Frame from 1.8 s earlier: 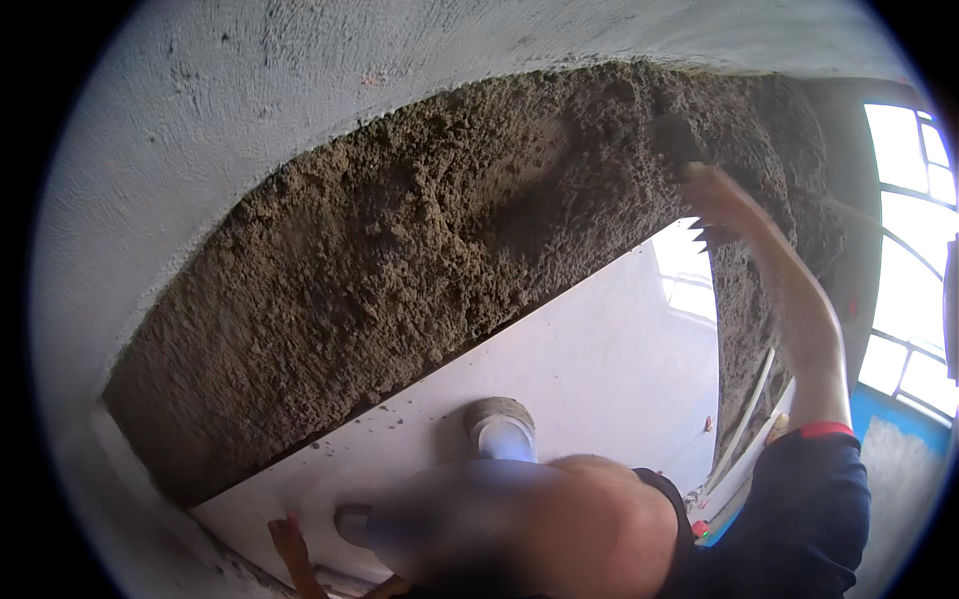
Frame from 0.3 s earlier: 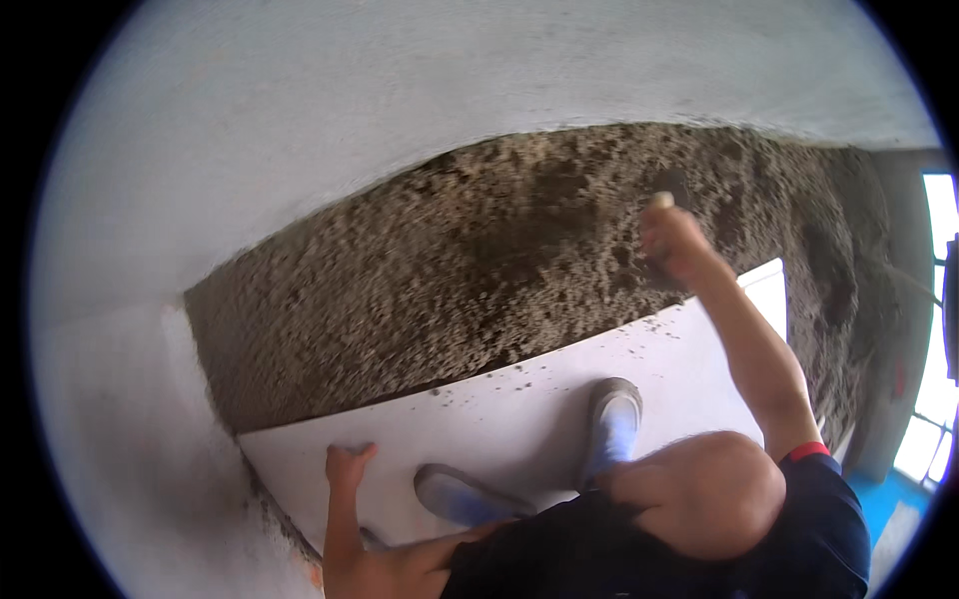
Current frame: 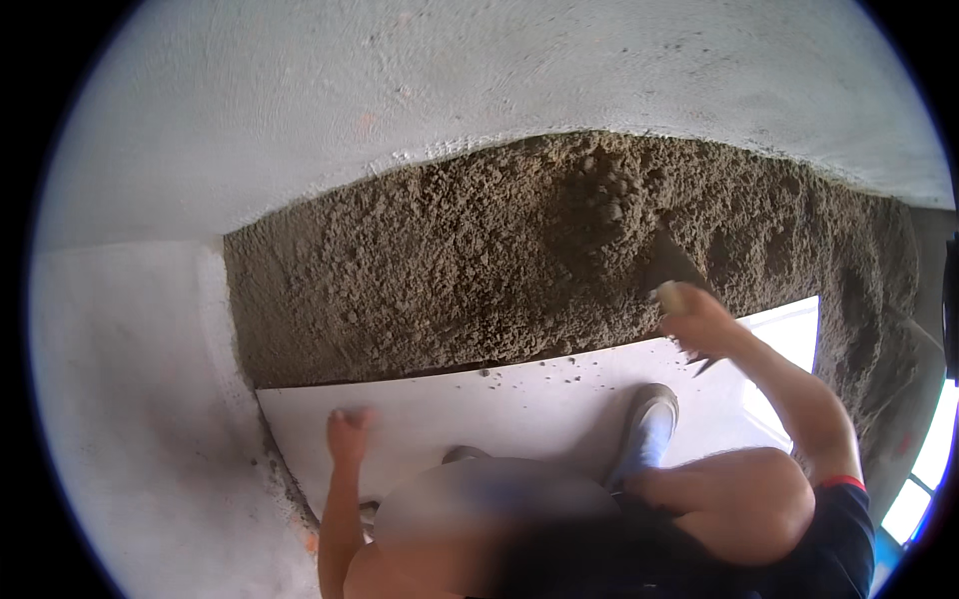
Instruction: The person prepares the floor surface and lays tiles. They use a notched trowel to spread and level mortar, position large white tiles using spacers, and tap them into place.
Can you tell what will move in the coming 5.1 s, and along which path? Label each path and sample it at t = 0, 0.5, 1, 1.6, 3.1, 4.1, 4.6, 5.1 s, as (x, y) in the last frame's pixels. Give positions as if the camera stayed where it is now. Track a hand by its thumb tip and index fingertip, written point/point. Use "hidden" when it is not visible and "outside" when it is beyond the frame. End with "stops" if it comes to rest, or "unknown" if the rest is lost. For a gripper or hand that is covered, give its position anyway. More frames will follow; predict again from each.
notched steel trowel: (677, 285) (605, 271) (516, 245) (528, 158) (442, 255) (397, 322) (577, 325) (356, 323)
left hand: (367, 414)/(340, 417) (330, 417)/(332, 425) (333, 419)/(336, 427) (332, 420)/(332, 425) (336, 418)/(336, 423) stops
right hand: (664, 320)/(664, 304) (582, 284)/(587, 277) (492, 260)/(497, 266) (566, 196)/(554, 191) (459, 314)/(454, 292) (435, 366)/(434, 346) (619, 351)/(611, 347) (394, 329)/(389, 330)

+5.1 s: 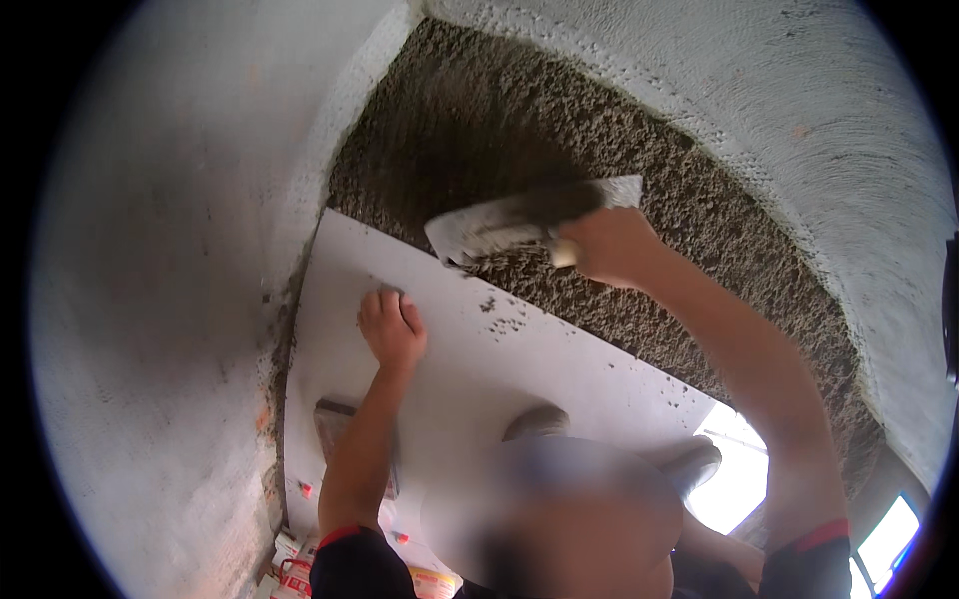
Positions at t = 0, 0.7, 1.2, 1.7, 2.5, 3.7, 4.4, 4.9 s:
notched steel trowel: (536, 220) (524, 162) (732, 265) (723, 274) (547, 222) (495, 287) (742, 382) (470, 234)
left hand: (409, 298)/(400, 302) (405, 298)/(395, 302) (400, 299)/(391, 305) (403, 298)/(396, 303) (393, 301)/(387, 307) (407, 366)/(390, 344) (430, 342)/(396, 319) (437, 342)/(407, 320)
right hand: (584, 261)/(569, 255) (475, 188)/(495, 185) (715, 274)/(702, 280) (747, 287)/(725, 302) (505, 256)/(527, 250) (500, 334)/(506, 316) (747, 396)/(742, 406) (427, 287)/(445, 265)

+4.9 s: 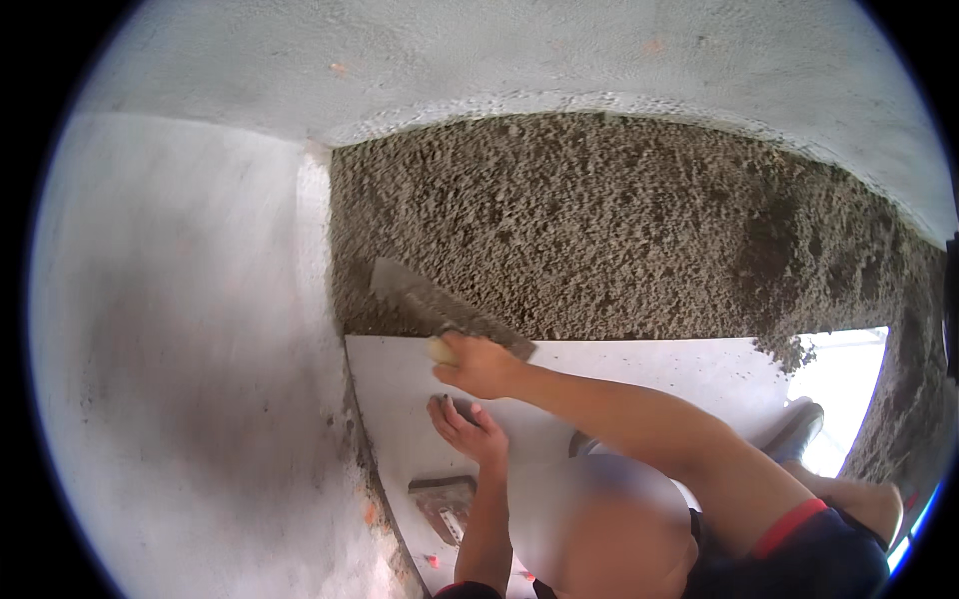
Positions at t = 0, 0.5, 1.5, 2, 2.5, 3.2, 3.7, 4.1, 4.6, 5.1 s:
notched steel trowel: (450, 314) (707, 212) (655, 143) (765, 224) (429, 219) (671, 210) (692, 340) (796, 312) (870, 290) (782, 396)
left hand: (475, 405)/(446, 397) (474, 409)/(444, 403) (477, 410)/(446, 403) (483, 404)/(451, 397) (484, 410)/(453, 404) (473, 416)/(442, 409) (479, 417)/(447, 405) (816, 531)/(773, 516) (500, 470)/(482, 464) (535, 489)/(513, 480)
right hand: (435, 371)/(444, 346) (682, 241)/(689, 242) (696, 185)/(676, 173) (779, 255)/(779, 253) (426, 227)/(443, 235) (652, 250)/(666, 251) (704, 376)/(701, 368) (795, 340)/(793, 338) (873, 293)/(867, 289) (791, 418)/(777, 410)

